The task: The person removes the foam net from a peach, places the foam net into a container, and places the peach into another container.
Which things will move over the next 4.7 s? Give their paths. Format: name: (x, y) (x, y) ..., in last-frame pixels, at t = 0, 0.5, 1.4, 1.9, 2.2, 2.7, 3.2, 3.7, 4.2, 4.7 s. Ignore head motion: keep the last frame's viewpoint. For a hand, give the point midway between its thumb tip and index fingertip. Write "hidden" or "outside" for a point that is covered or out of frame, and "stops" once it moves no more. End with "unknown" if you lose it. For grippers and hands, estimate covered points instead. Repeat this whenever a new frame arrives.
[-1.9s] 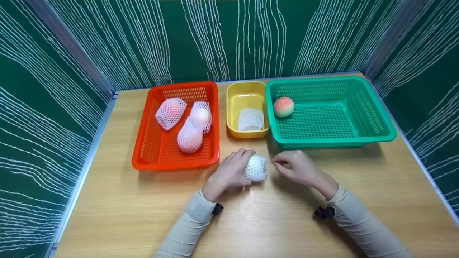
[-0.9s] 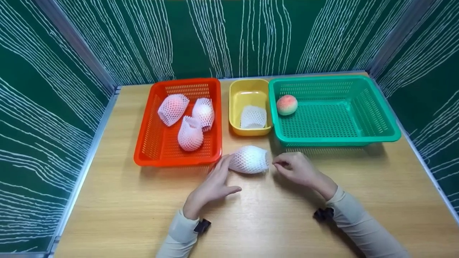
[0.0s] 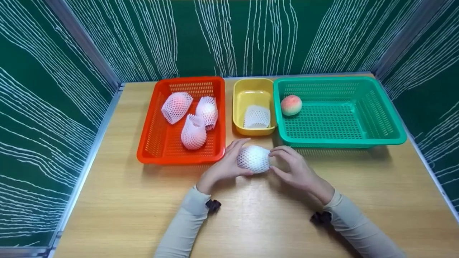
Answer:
pink and cream peach: (253, 159) (256, 160) (258, 170) (261, 171) (260, 170) (262, 170) (267, 168) (270, 169) (285, 171) (291, 170)
white foam net: (254, 159) (257, 160) (260, 170) (263, 172) (262, 171) (260, 170) (264, 168) (264, 169) (262, 169) (260, 168)
left hand: (261, 154) (265, 160) (269, 168) (272, 169) (272, 169) (262, 167) (255, 167) (253, 169) (251, 169) (249, 168)
right hand: (279, 161) (282, 164) (282, 170) (274, 175) (272, 174) (274, 172) (277, 169) (284, 171) (294, 171) (299, 169)

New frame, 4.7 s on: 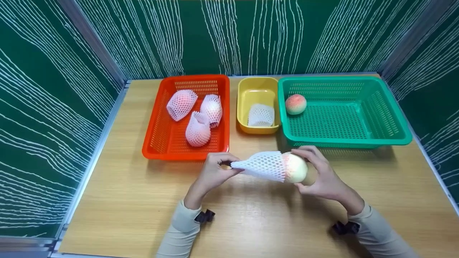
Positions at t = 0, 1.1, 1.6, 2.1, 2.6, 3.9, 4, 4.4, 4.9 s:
white foam net: (263, 166) (262, 154) (256, 129) (255, 110) (258, 106) (263, 113) stops
left hand: (252, 165) (252, 158) (250, 138) (255, 122) (259, 115) (281, 124) (281, 125) (276, 118) (274, 122)

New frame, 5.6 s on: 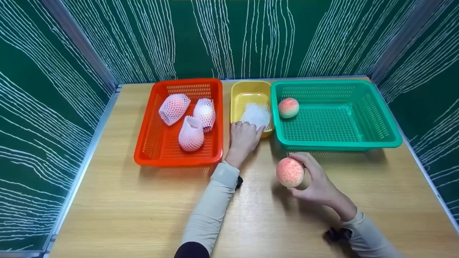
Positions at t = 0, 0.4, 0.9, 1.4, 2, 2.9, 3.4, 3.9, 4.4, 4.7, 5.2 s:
pink and cream peach: (290, 172) (295, 163) (311, 127) (319, 93) (314, 91) (309, 102) stops
left hand: (267, 128) (268, 127) (273, 134) (273, 142) (271, 148) (271, 155) (270, 156) (270, 155) (267, 157) (267, 159) (266, 162)
right hand: (298, 172) (303, 162) (321, 127) (327, 91) (322, 88) (317, 98) (315, 102) (317, 98) (315, 92) (306, 107) (293, 139)

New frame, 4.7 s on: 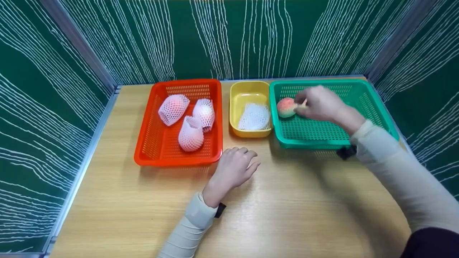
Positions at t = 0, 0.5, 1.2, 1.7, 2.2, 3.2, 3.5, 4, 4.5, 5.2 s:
pink peach: (191, 138) (191, 138) (191, 138) (191, 138) (192, 138) (193, 137) (196, 136) (198, 135) stops
white foam net: (191, 134) (191, 134) (191, 134) (191, 134) (193, 133) (196, 133) (200, 134) (201, 133) stops
left hand: (267, 158) (265, 161) (246, 148) (202, 130) (198, 130) (202, 132) (204, 134) (205, 135) stops
right hand: (304, 106) (292, 138) (269, 142) (240, 153) (223, 157) (224, 159) stops

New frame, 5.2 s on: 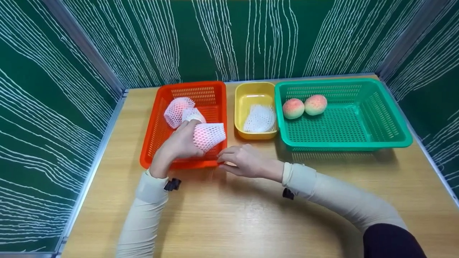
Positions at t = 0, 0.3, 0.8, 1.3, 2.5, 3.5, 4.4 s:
pink peach: (204, 137) (211, 141) (229, 150) (249, 159) (263, 167) (256, 159) (255, 158)
white foam net: (209, 136) (216, 140) (235, 149) (255, 159) (268, 168) (262, 160) (262, 159)
left hand: (213, 138) (220, 141) (238, 151) (256, 158) (269, 164) (263, 157) (264, 155)
right hand: (228, 165) (242, 165) (272, 163) (283, 163) (294, 167) (292, 169) (289, 169)

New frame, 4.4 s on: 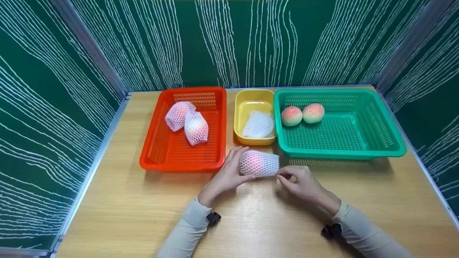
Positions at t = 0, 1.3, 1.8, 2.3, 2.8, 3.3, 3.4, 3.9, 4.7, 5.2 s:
pink peach: (252, 163) (259, 173) (259, 179) (264, 183) (266, 181) (270, 180) (270, 180) (272, 182) (281, 184) (292, 184)
white foam net: (259, 163) (266, 174) (267, 181) (270, 184) (270, 183) (274, 182) (274, 183) (272, 184) (266, 183) (261, 183)
left hand: (261, 160) (273, 171) (275, 179) (279, 181) (277, 179) (265, 171) (265, 171) (261, 175) (253, 174) (250, 174)
right hand: (285, 175) (293, 172) (283, 183) (279, 186) (280, 184) (284, 183) (284, 184) (286, 186) (296, 184) (307, 186)

